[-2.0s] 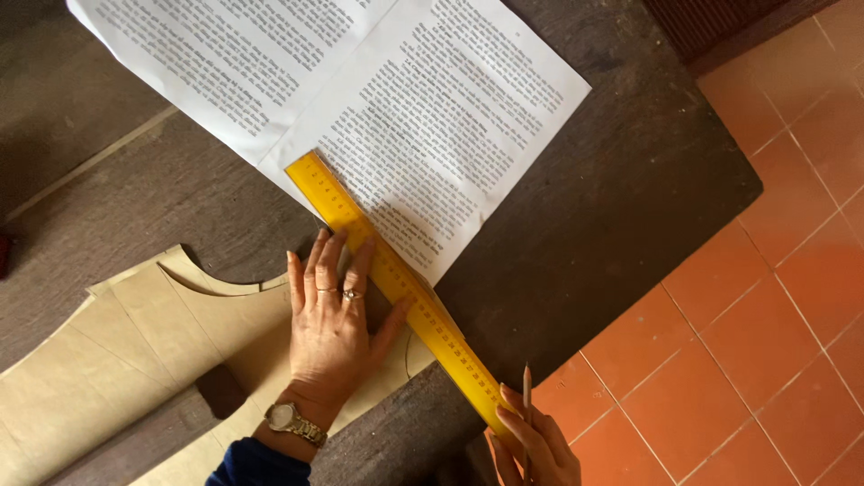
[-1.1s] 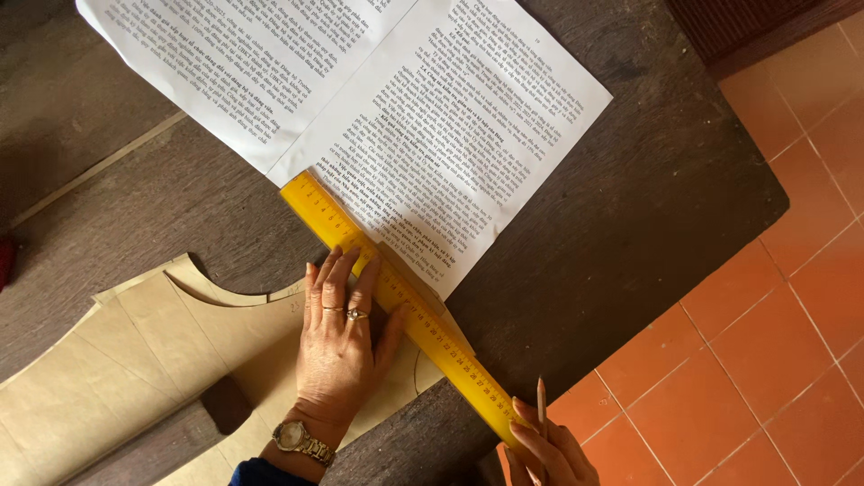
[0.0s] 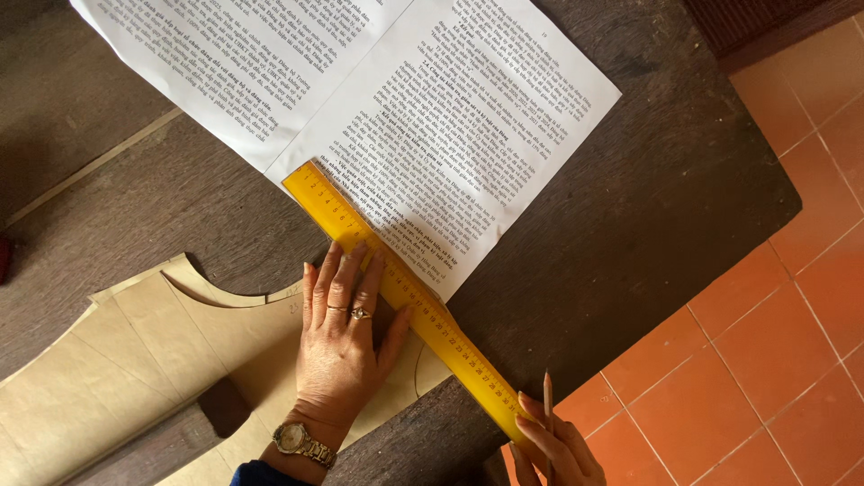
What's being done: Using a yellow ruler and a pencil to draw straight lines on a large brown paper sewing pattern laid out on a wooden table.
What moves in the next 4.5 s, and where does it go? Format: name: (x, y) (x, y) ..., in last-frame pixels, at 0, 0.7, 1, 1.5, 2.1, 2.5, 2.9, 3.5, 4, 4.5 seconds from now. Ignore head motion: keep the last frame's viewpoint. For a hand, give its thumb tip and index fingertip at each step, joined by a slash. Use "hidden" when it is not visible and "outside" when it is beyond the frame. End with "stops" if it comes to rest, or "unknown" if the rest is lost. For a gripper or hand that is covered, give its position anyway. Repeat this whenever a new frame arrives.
wooden pencil: (548, 420) (548, 417) (548, 418) (543, 421) (544, 420) (546, 421) (548, 422) (562, 419) (508, 355) (494, 354)
right hand: (512, 442)/(515, 419) (517, 440)/(518, 419) (515, 441)/(517, 419) (506, 442)/(513, 422) (510, 440)/(514, 422) (510, 439)/(516, 419) (516, 439)/(518, 417) (527, 433)/(532, 411) (499, 351)/(477, 328) (480, 345)/(466, 329)

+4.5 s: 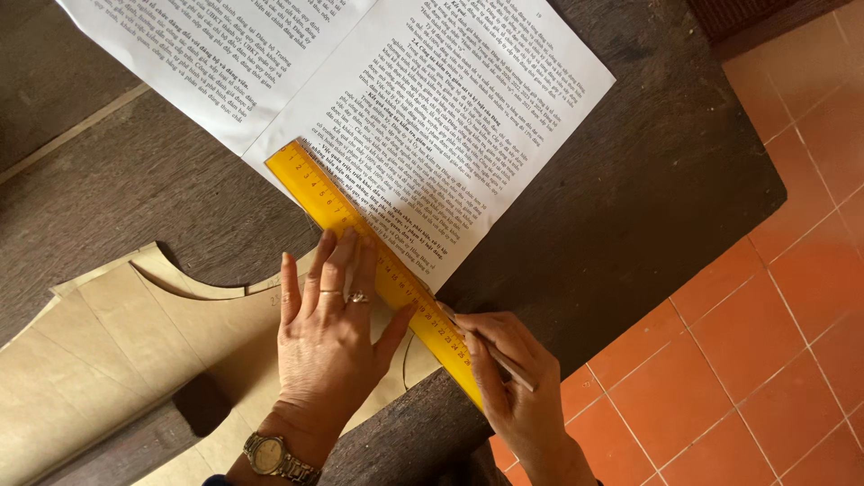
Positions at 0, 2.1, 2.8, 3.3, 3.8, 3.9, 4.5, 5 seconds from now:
yellow ruler: (409, 300) (432, 312) (256, 333) (121, 349) (169, 334) (174, 331) (114, 300) (27, 341)
wooden pencil: (489, 348) (574, 419) (589, 344) (560, 255) (481, 222) (482, 222) (510, 222) (580, 328)
left hand: (410, 300)/(371, 238) (391, 352)/(289, 286) unknown
right hand: (474, 339)/(460, 323) (514, 446)/(533, 416) (579, 348)/(527, 318) (536, 248)/(524, 215) (443, 215)/(448, 211) (442, 214)/(448, 208) (473, 211)/(473, 205) (541, 303)/(529, 281)

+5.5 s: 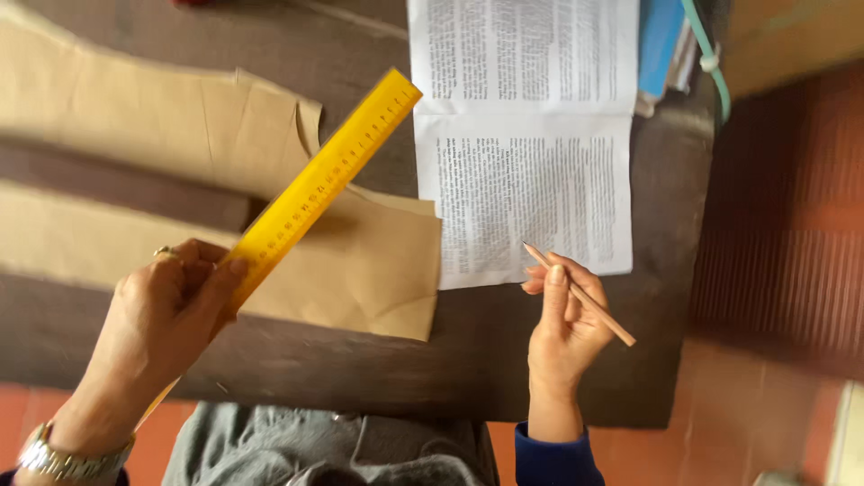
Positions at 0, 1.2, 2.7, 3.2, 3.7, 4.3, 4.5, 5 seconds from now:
yellow ruler: (270, 236) (355, 368) (375, 374) stops
wooden pencil: (578, 293) (516, 306) (585, 224) (583, 210) (574, 210) stops
left hand: (240, 266)/(239, 290) (353, 394)/(347, 402) (378, 374)/(360, 373) (379, 368)/(360, 368) (379, 367)/(360, 369) stops
right hand: (559, 273)/(553, 261) (500, 307)/(488, 300) (563, 214)/(546, 190) (565, 200)/(543, 178) (555, 199)/(532, 180) stops

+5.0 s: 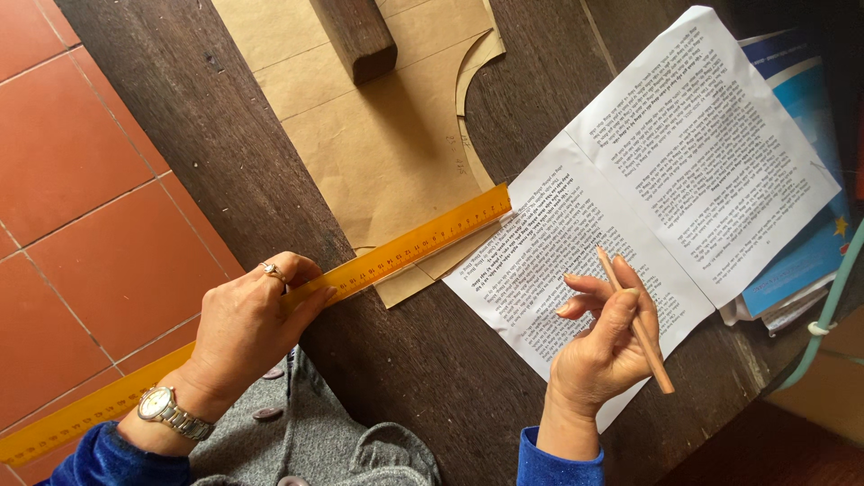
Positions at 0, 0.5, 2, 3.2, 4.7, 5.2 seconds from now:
yellow ruler: (311, 296) (312, 294) (344, 283) (339, 285) (404, 106) (519, 94)
wooden pencil: (635, 319) (637, 317) (569, 224) (591, 249) (570, 342) (585, 358)
left hand: (323, 290)/(309, 282) (324, 289)/(314, 276) (326, 292)/(311, 293) (322, 298)/(312, 291) (410, 127)/(437, 129) (492, 46)/(503, 40)
right hand: (631, 293)/(616, 265) (635, 290)/(618, 263) (544, 215)/(533, 208) (560, 241)/(544, 235) (546, 297)/(585, 304) (622, 338)/(636, 328)

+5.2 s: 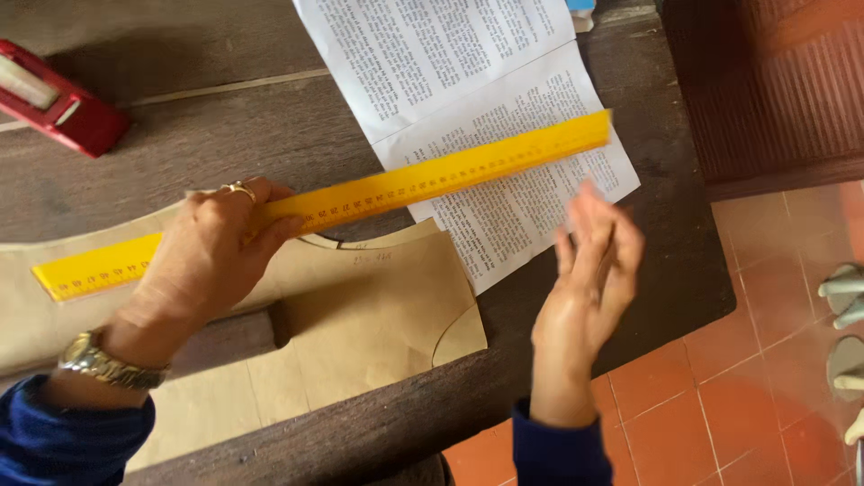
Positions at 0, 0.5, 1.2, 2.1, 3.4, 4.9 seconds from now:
yellow ruler: (344, 201) (350, 217) (351, 222) (355, 220) stops
wooden pencil: (601, 263) (526, 268) (502, 248) (480, 253) (478, 250) (471, 266)
left hand: (298, 221)/(290, 202) (323, 226)/(315, 220) (327, 234)/(317, 223) (323, 231)/(319, 215) stops
right hand: (596, 229)/(590, 208) (520, 253)/(505, 241) (489, 236)/(486, 226) (468, 238)/(464, 225) (468, 238)/(466, 225) (458, 254)/(453, 244)

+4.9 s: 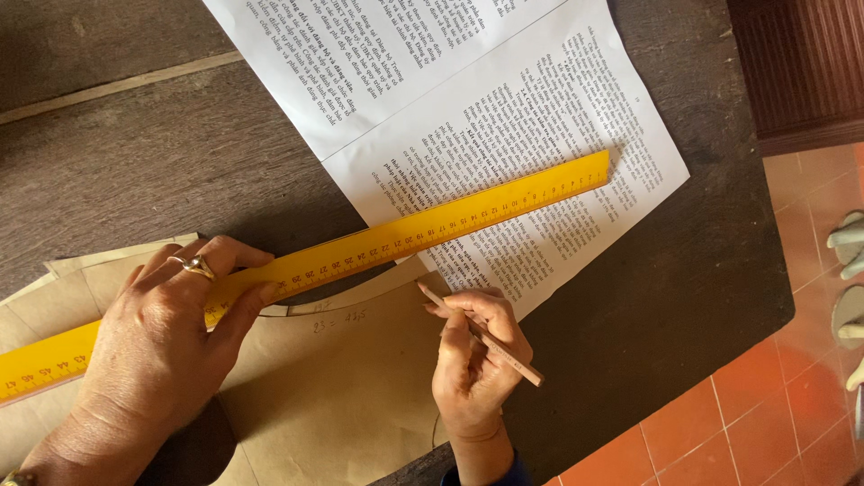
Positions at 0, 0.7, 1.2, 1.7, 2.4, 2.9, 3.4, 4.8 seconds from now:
wooden pencil: (479, 333) (480, 331) (477, 326) (472, 318) (474, 317) (472, 315) stops
right hand: (459, 316)/(450, 302) (460, 311)/(453, 299) (461, 310)/(454, 296) (455, 300)/(448, 286) (455, 300)/(449, 286) (454, 298)/(447, 284) stops

